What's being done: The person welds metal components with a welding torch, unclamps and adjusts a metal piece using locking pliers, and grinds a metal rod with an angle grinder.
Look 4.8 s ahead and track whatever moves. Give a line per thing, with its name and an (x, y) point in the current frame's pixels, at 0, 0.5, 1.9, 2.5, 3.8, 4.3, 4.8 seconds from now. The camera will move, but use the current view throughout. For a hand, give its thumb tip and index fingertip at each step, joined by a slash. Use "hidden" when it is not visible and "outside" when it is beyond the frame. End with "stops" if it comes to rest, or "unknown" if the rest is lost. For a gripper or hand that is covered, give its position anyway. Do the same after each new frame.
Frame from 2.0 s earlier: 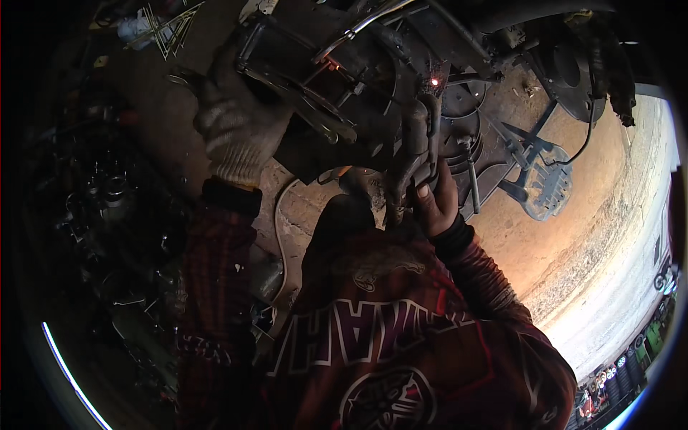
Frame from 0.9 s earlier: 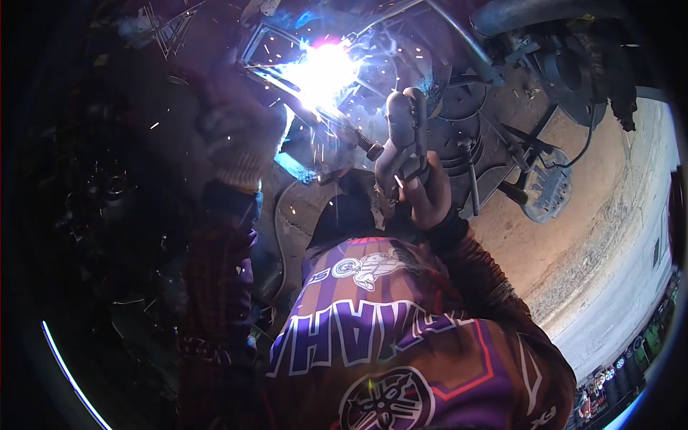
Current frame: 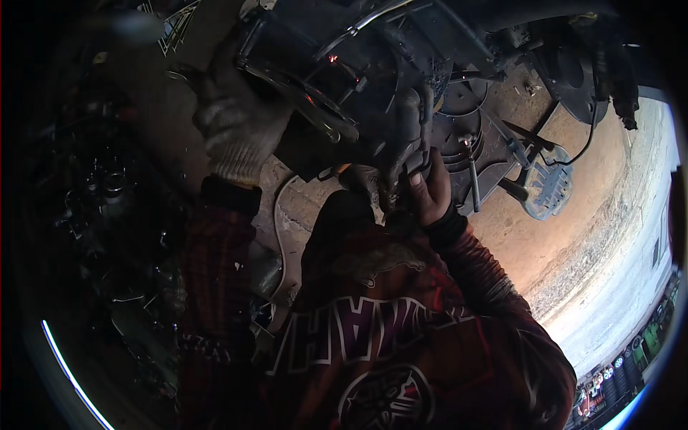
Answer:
welding torch (electrode holder): (410, 131) (413, 130) (406, 127) (419, 131) (402, 130) (436, 139) (404, 136)
left hand: (300, 82)/(262, 35) (308, 79)/(258, 29) (298, 85)/(251, 39) (296, 84)/(250, 40) (287, 74)/(253, 44) (295, 79)/(263, 43) (287, 76)/(252, 41)

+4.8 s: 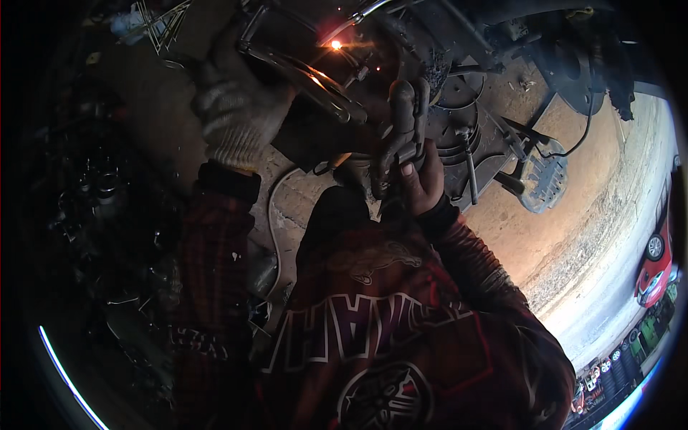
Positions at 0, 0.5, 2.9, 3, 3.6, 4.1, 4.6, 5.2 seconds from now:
left hand: (287, 64)/(253, 27) (301, 65)/(258, 24) (316, 66)/(242, 18) (315, 68)/(244, 17) (306, 206)/(296, 190) (272, 199)/(275, 188) (228, 203)/(233, 197) (230, 230)/(232, 223)

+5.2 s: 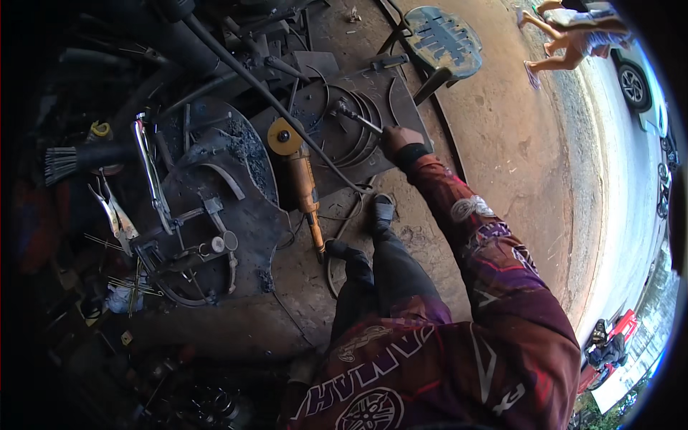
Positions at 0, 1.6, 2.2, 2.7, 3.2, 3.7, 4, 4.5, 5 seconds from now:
thin curved metal rod: hidden hidden hidden (143, 291) (137, 261) (171, 276) stops
left hand: (320, 360)/(317, 354) (269, 305)/(274, 292) (239, 310)/(239, 307) (154, 297)/(159, 298) (142, 267)/(146, 259) (158, 268)/(164, 264) (165, 282)/(172, 275) (165, 275)/(177, 276) (159, 264)/(174, 267)
right hand: (385, 141)/(389, 137) (286, 293)/(293, 289) (382, 180)/(396, 164) (374, 261)/(377, 256) (272, 316)/(278, 309) (202, 308)/(205, 300) (191, 297)/(190, 289) (194, 295)/(190, 288) (201, 294)/(195, 289)

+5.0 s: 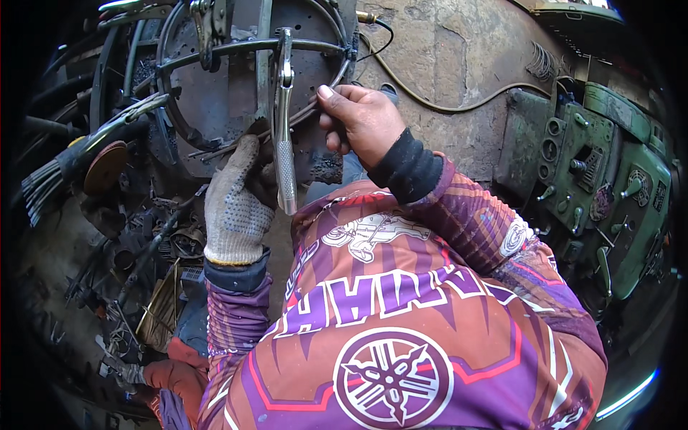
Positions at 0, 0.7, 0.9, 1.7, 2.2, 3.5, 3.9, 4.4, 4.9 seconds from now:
thin curved metal rod: (269, 130) (266, 131) (265, 134) (266, 134) (267, 133) (265, 114) (258, 118) (264, 113) (268, 113)
left hand: (241, 141)/(266, 131) (239, 138)/(263, 135) (240, 137)/(266, 135) (248, 136)/(273, 135) (241, 138)/(267, 131) (236, 129)/(258, 114) (229, 128)/(249, 119) (247, 126)/(261, 117) (246, 121)/(263, 113)
right hand: (322, 88)/(315, 110) (318, 88)/(310, 108) (317, 87)/(311, 108) (328, 87)/(321, 106) (321, 87)/(318, 113) (336, 72)/(329, 87) (323, 73)/(321, 91) (313, 77)/(302, 90) (323, 74)/(311, 87)

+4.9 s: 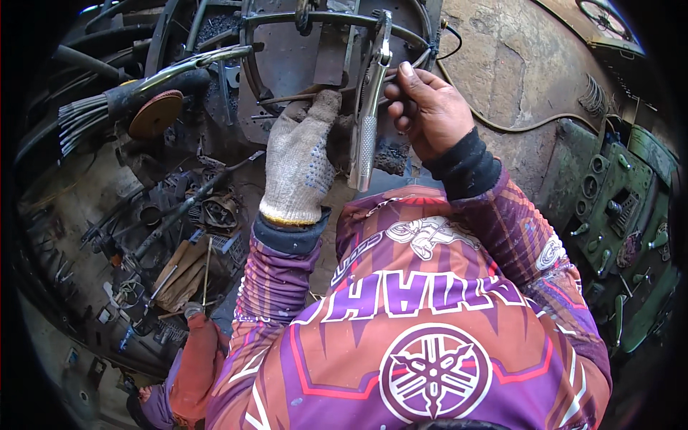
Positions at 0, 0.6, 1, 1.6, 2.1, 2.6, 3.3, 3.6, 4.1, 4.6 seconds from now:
silver locking pliers: (371, 102) (371, 102) (379, 94) (374, 96) (367, 101) (378, 102) (376, 104) (376, 96) (376, 95) (382, 86)
thin curved metal rod: (346, 90) (351, 88) (347, 85) (336, 87) (313, 111) (225, 167) (279, 91) (282, 86) (269, 97) (269, 97)
left hand: (324, 93)/(340, 90) (331, 88)/(345, 90) (337, 87)/(351, 96) (338, 87)/(353, 89) (318, 111)/(332, 105) (200, 185)/(204, 163) (255, 105)/(260, 98) (256, 115)/(246, 108) (357, 128)/(388, 128) (364, 126)/(386, 115)
right hand: (405, 65)/(390, 75) (397, 106)/(370, 130) (367, 104)/(353, 125) (346, 141)/(365, 146) (359, 143)/(374, 157) (376, 125)/(380, 143) (376, 114)/(376, 139) (373, 110)/(374, 137) (368, 103)/(370, 142) (370, 105)/(377, 144)

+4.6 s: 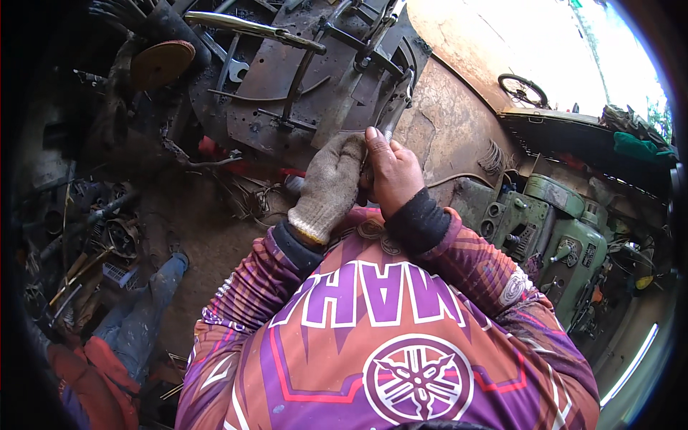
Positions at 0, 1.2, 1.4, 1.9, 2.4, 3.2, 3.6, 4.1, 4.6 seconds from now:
silver locking pliers: (391, 116) (396, 120) (402, 117) (383, 137) (378, 152) (481, 103) (469, 69) (455, 59) (444, 53)
left hand: (360, 144)/(369, 142) (373, 151)/(380, 152) (379, 152)/(387, 154) (377, 162)/(382, 163) (414, 155)/(395, 135) (486, 142)/(470, 133) (390, 105)/(375, 105) (394, 84)/(384, 85) (387, 117)/(372, 105)
right hand: (369, 129)/(362, 161) (394, 137)/(385, 163) (407, 131)/(408, 166) (395, 167)/(388, 195) (430, 227)/(437, 179) (514, 98)/(497, 77) (494, 70)/(497, 35) (484, 61)/(489, 25) (470, 56)/(465, 10)

